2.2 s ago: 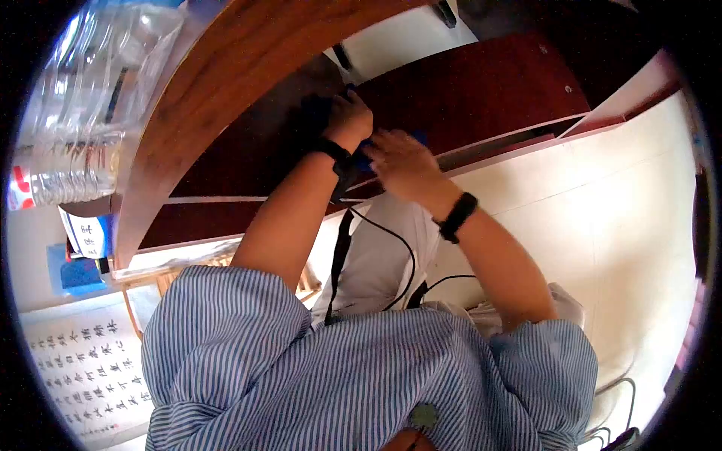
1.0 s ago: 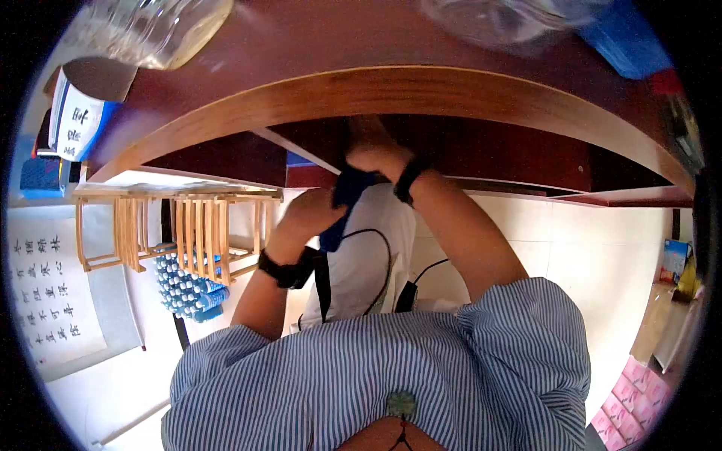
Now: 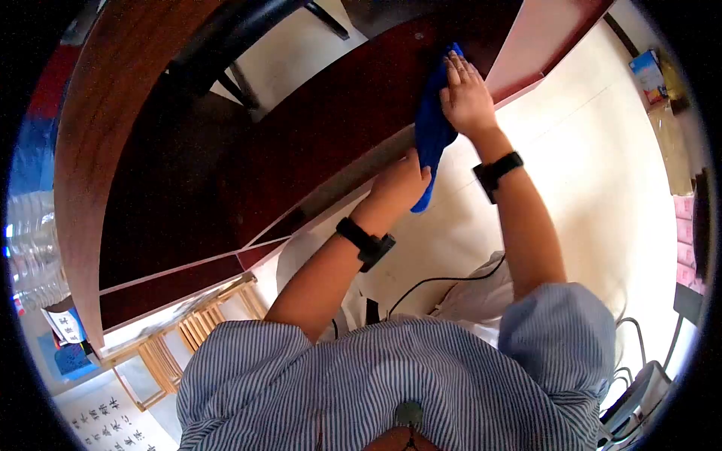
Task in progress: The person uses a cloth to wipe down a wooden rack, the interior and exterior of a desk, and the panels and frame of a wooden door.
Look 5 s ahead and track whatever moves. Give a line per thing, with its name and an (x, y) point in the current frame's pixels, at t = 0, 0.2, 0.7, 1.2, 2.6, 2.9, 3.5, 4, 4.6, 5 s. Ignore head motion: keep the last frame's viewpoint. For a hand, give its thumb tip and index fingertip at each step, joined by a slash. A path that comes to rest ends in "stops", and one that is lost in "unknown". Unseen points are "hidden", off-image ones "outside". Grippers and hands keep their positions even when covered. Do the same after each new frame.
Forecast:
blue cleaning cloth: (432, 127) (404, 154) (434, 159) (324, 250) (418, 151) (355, 190) (296, 241) (445, 144) (464, 91) (505, 22)
left hand: (425, 169)/(409, 163) (406, 196)/(395, 185) (428, 185)/(416, 177) (327, 260)/(314, 255) (408, 178)/(407, 161) (362, 220)/(358, 203) (303, 253)/(296, 237) (441, 176)/(441, 158) (443, 140)/(435, 115) (461, 74)/(451, 43)
right hand: (444, 86)/(450, 56) (420, 127)/(419, 98) (450, 129)/(447, 110) (316, 227)/(307, 213) (448, 134)/(454, 135) (368, 173)/(369, 175) (309, 224)/(296, 218) (461, 120)/(476, 111) (508, 48)/(509, 46) outside

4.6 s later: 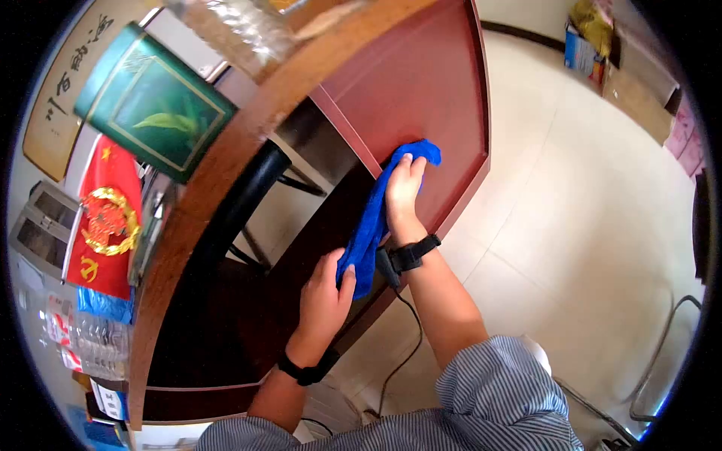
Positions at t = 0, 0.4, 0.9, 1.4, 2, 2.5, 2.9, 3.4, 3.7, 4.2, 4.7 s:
blue cleaning cloth: (371, 216) (335, 159) (203, 193) (275, 123) (427, 76) (440, 72) (381, 141) (443, 98) (426, 117) (434, 177) (417, 194)
left hand: (351, 267)/(342, 250) (318, 220)/(308, 201) (255, 310)/(240, 287) (300, 277)/(281, 244) (417, 160)/(398, 139) (442, 104)/(427, 94) (362, 214)/(358, 191) (446, 145)/(440, 130) (407, 175)/(406, 158) (416, 197)/(411, 190) (400, 232)/(391, 223)
right hand: (404, 153)/(410, 148) (345, 80)/(358, 66) (204, 226)/(186, 169) (261, 160)/(274, 138) (411, 9)/(415, 1) outside (331, 129)/(316, 102) (451, 40)/(460, 41) (397, 95)/(382, 66) (461, 146)/(470, 148) (394, 183)/(379, 160)

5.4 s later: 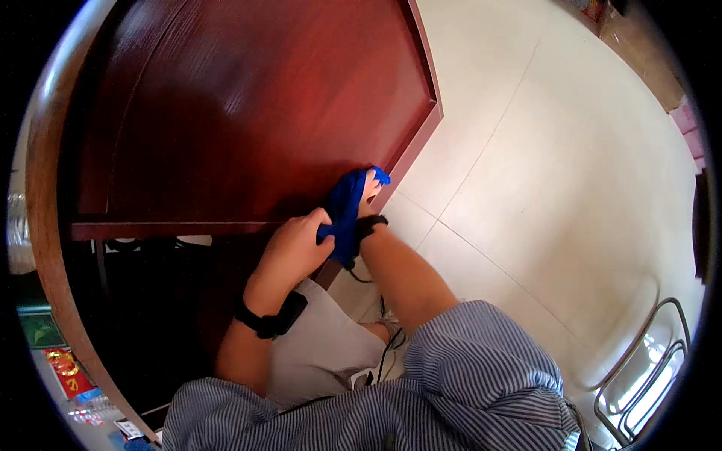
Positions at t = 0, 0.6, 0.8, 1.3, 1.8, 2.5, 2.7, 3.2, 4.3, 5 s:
blue cleaning cloth: (345, 210) (337, 110) (348, 103) (382, 163) (361, 230) (387, 155) (368, 202) (394, 184) (448, 244) hidden
left hand: (330, 231)/(322, 220) (345, 181)/(335, 165) (344, 186)/(340, 171) (349, 198)/(346, 190) (349, 241)/(349, 235) (358, 196)/(356, 189) (340, 236)/(340, 231) (385, 192)/(383, 184) (427, 282)/(424, 280) unknown
right hand: (369, 175)/(360, 175) (354, 8)/outside (347, 15)/outside (424, 96)/(441, 97) (371, 182)/(388, 168) (415, 115)/(423, 108) (383, 179)/(380, 173) (418, 153)/(402, 149) (467, 237)/(456, 222) unknown

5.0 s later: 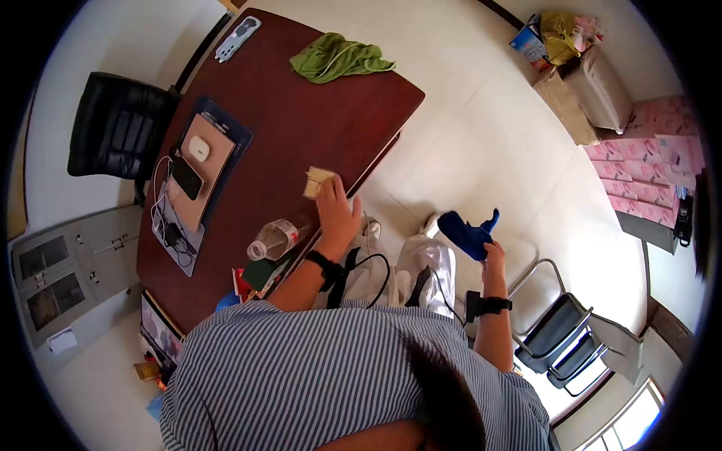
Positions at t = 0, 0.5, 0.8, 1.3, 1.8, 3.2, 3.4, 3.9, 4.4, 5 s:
blue cleaning cloth: (467, 233) (518, 181) (484, 106) (449, 55) (421, 3) (272, 11) (284, 30) (305, 58) (309, 58) (300, 49)
left hand: (357, 197)/(335, 176) (359, 171)/(350, 153) (431, 96)/(423, 74) (346, 88)/(334, 72) (427, 22)/(416, 19) outside (313, 21)/(308, 23) (309, 49)/(307, 51) (312, 44)/(311, 46) (347, 38)/(339, 35)
right hand: (487, 242)/(485, 237) (525, 175)/(521, 175) (485, 117)/(481, 114) (447, 63)/(442, 58) outside (267, 20)/(263, 20) (272, 36)/(264, 29) (300, 71)/(296, 65) (305, 70)/(304, 70) (288, 42)/(276, 38)

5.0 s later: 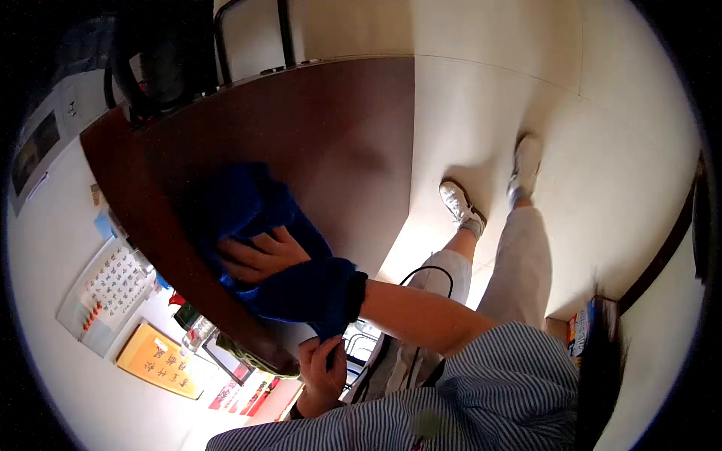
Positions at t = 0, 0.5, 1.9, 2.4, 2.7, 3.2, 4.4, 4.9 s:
blue cleaning cloth: (282, 248) (382, 141) (340, 245) (401, 169) (374, 223) (288, 308) (383, 259) (322, 317)
left hand: (340, 344)/(334, 338) (384, 203)/(381, 188) (387, 316)/(387, 298) (395, 214)/(389, 191) (371, 299)/(365, 277) (335, 371)/(339, 355) (374, 307)/(373, 291) (339, 343)/(339, 334)
right hand: (239, 283)/(214, 267) (349, 84)/(356, 68) (307, 250)/(298, 229) (386, 148)/(396, 134) (361, 169)/(378, 150) (261, 313)/(249, 322) (383, 210)/(394, 199) (323, 339)/(314, 334)

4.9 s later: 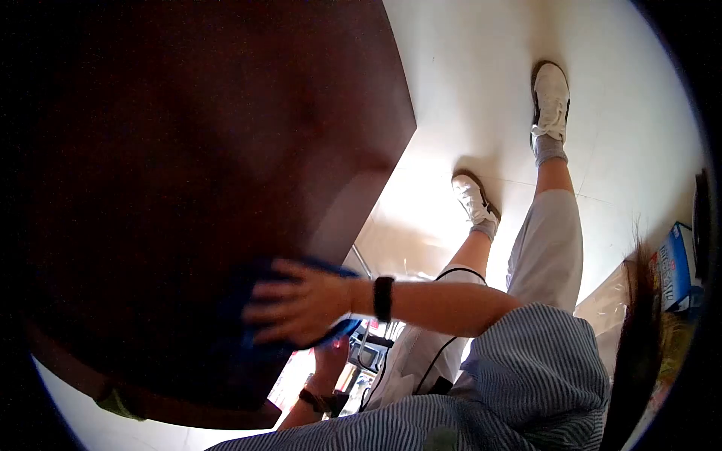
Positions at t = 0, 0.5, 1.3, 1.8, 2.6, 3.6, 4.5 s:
blue cleaning cloth: (296, 302) (392, 168) hidden hidden hidden hidden hidden
left hand: (343, 338)/(341, 325) (377, 246)/(373, 226) unknown
right hand: (281, 341)/(249, 336) (377, 122)/(397, 95) unknown

